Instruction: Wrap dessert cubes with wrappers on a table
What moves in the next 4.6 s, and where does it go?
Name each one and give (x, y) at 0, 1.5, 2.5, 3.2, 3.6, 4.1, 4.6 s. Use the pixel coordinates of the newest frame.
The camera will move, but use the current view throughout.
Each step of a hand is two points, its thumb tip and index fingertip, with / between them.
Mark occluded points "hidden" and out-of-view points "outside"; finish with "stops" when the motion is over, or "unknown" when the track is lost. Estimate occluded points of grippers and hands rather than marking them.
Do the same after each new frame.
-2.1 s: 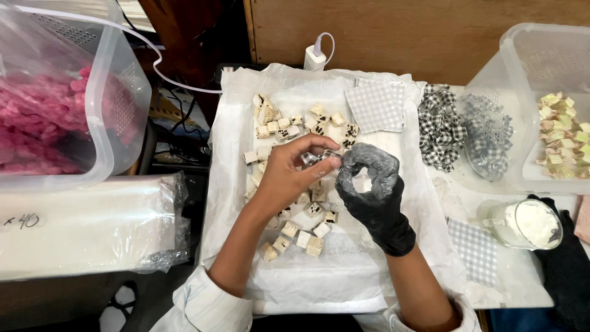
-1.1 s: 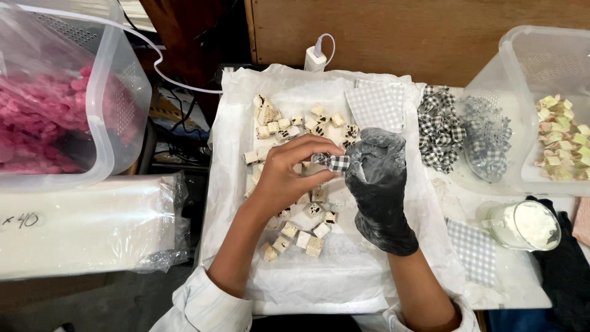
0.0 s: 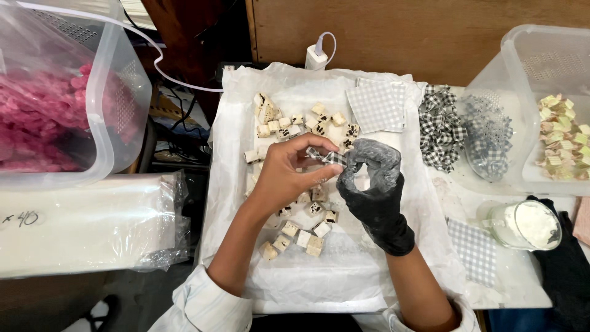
black-and-white checkered wrapped candy: (333, 159) (340, 157) (339, 159) (334, 158) (336, 154) (317, 132) (342, 145)
left hand: (341, 171)/(337, 149) (345, 173)/(344, 146) (343, 174)/(343, 147) (340, 167)/(332, 162) (343, 172)/(343, 148) (328, 138)/(325, 135) (352, 161)/(347, 135)
right hand: (352, 165)/(368, 147) (360, 159)/(370, 142) (352, 161)/(366, 145) (344, 161)/(353, 140) (343, 162)/(345, 132) (335, 139)/(346, 110) (351, 149)/(351, 126)

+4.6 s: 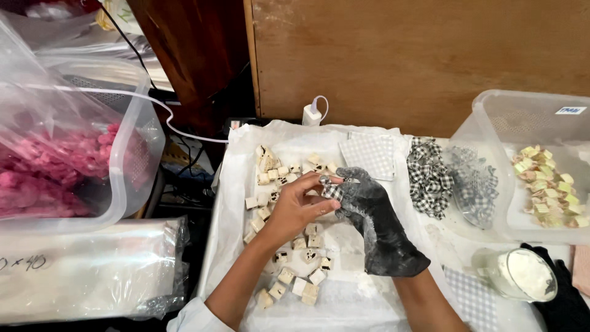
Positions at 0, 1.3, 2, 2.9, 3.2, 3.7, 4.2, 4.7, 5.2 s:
left hand: (340, 207)/(335, 183) (335, 196)/(337, 169) (331, 194)/(326, 165) (336, 201)/(342, 180) (337, 202)/(341, 182) (335, 199)/(337, 181) (337, 204)/(337, 185) (334, 200)/(336, 185) (335, 200)/(339, 180)
right hand: (342, 194)/(342, 172) (338, 182)/(350, 176) (337, 194)/(349, 183) (347, 193)/(360, 178) (347, 201)/(359, 186) (346, 193)/(359, 177) (351, 188)/(359, 185) (350, 195)/(361, 187) (390, 192)/(357, 191)

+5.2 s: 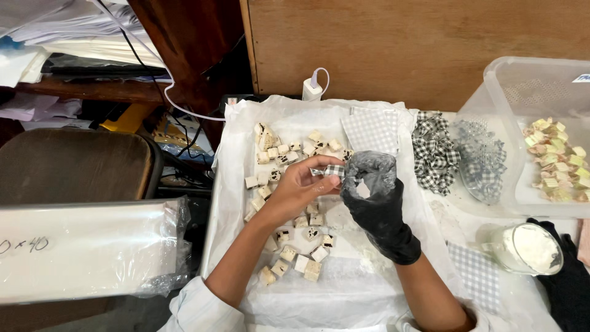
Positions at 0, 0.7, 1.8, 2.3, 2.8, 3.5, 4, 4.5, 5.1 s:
grey gingham wrapper sheet: (474, 276) (474, 276) (474, 276) (474, 276) (474, 276) (474, 276) (474, 276) (411, 230) (337, 175)
left hand: (337, 183)/(340, 163) (337, 186)/(336, 158) (336, 180)/(336, 161) (337, 182)/(337, 158) (335, 182)/(333, 153) (317, 162)/(317, 145) (313, 161)/(317, 152) (315, 165)/(319, 157) (321, 179)/(318, 179)
right hand: (393, 175)/(361, 175) (376, 164)/(370, 159) (365, 166)/(362, 161) (378, 167)/(370, 162) (335, 173)/(344, 145) (340, 165)/(342, 145) (436, 204)/(440, 189) (454, 227)/(466, 215) (352, 160)/(360, 148)

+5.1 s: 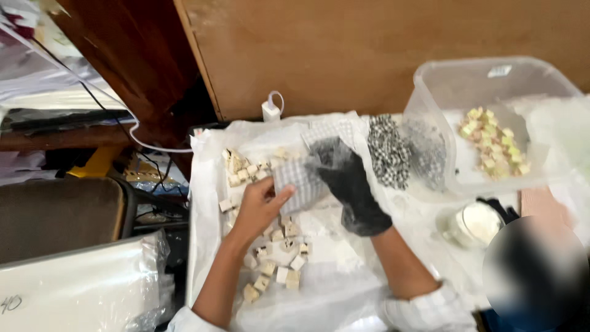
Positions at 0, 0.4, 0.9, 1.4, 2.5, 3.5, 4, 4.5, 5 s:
grey gingham wrapper sheet: (299, 183) (270, 172) (274, 164) (269, 166) (274, 159) (261, 162) stops
grey gingham wrapper sheet: hidden hidden (288, 153) (283, 155) (339, 129) (353, 166) (356, 157) stops
cream dessert cube: (314, 188) (314, 188) (314, 188) (314, 188) (314, 188) (314, 188) (314, 188) (326, 188) (325, 188)
left hand: (290, 189)/(288, 190) (286, 193)/(291, 202) (291, 188)/(295, 177) (288, 189)/(287, 175) (277, 179)/(274, 178) (259, 169)/(260, 173) stops
right hand: (317, 167)/(323, 155) (291, 196)/(303, 169) (286, 196)/(300, 169) (286, 190)/(295, 175) (351, 144)/(359, 146) (344, 195)/(343, 175) (317, 204)/(315, 177) (326, 158)/(322, 173) (314, 163)/(312, 175)

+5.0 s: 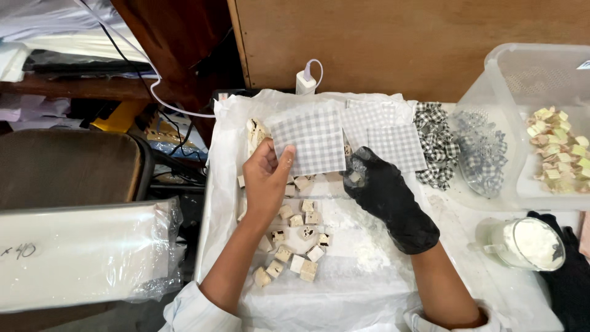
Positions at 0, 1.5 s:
right hand: (347, 148)/(343, 161) (343, 167)/(343, 159)

